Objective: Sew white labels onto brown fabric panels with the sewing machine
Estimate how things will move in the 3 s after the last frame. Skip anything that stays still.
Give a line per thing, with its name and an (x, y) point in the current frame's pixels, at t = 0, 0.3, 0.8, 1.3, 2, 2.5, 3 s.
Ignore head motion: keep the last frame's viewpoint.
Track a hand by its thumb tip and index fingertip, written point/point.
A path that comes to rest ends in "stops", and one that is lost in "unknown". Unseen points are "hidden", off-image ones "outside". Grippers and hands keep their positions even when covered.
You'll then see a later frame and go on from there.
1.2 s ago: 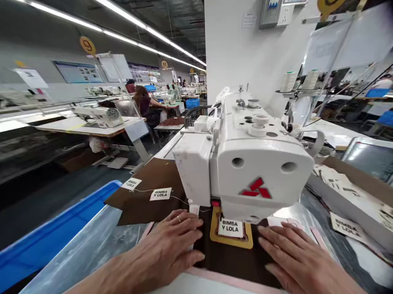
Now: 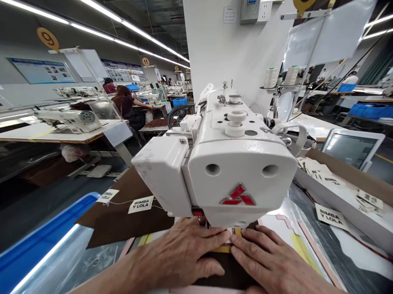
brown fabric panel: (228, 265) (229, 265) (229, 263) (235, 262) (240, 257) (236, 241) (230, 242)
left hand: (220, 271)/(233, 236) (222, 285)/(235, 237) (217, 276)/(232, 239) (217, 288)/(231, 239) (212, 272)/(231, 236) (220, 260)/(224, 226) (196, 254)/(205, 222)
right hand: outside/(233, 250) outside/(233, 252) (257, 286)/(248, 251) (270, 270)/(262, 248) (273, 271)/(264, 249) (272, 268)/(264, 243) (280, 270)/(267, 250)

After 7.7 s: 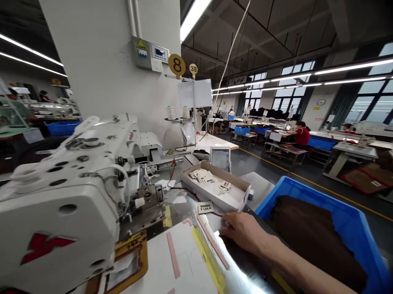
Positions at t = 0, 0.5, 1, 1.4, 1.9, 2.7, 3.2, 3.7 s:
small white backing sheet: (216, 222) (209, 227) (163, 257) (110, 293) stops
right hand: (225, 226)/(227, 229) (218, 226)/(223, 237) outside outside outside outside outside outside

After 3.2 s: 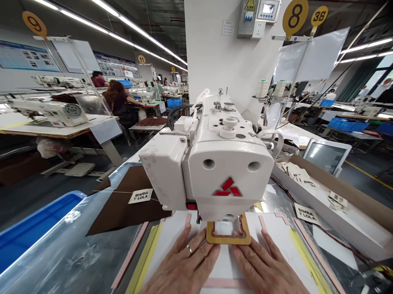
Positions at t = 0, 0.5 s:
left hand: outside/(228, 248) (217, 293)/(227, 244)

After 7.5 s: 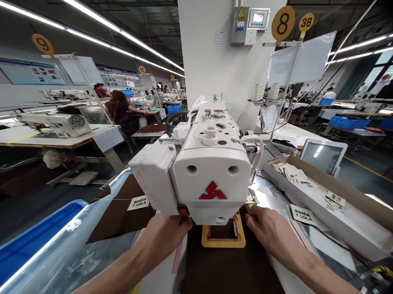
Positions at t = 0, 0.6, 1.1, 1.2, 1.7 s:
left hand: (190, 221)/(183, 234) (194, 243)/(203, 225) (193, 266)/(200, 232) (193, 252)/(198, 223) (195, 268)/(201, 236)
right hand: (250, 220)/(258, 230) (257, 222)/(262, 234) (249, 265)/(244, 242) (248, 252)/(242, 231) (259, 247)/(248, 229)

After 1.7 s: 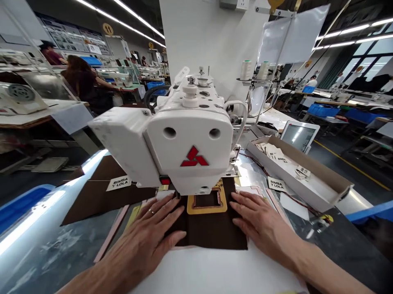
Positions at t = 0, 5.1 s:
right hand: (237, 212)/(229, 198) (283, 182)/(281, 179)

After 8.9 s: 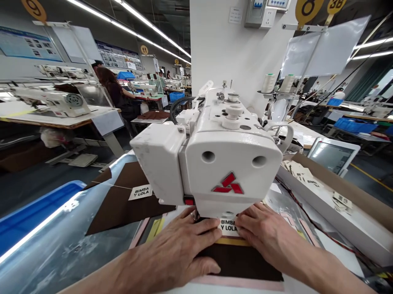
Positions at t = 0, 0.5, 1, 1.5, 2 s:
brown fabric panel: (236, 255) (219, 253) stops
white BIMBA Y LOLA label: (229, 226) (219, 226) stops
left hand: (217, 266)/(225, 238) (207, 261)/(220, 230) (213, 259)/(224, 237) (209, 256)/(220, 233) (214, 263)/(223, 235)
right hand: (241, 227)/(240, 235) (226, 264)/(220, 231) (224, 268)/(218, 230) stops

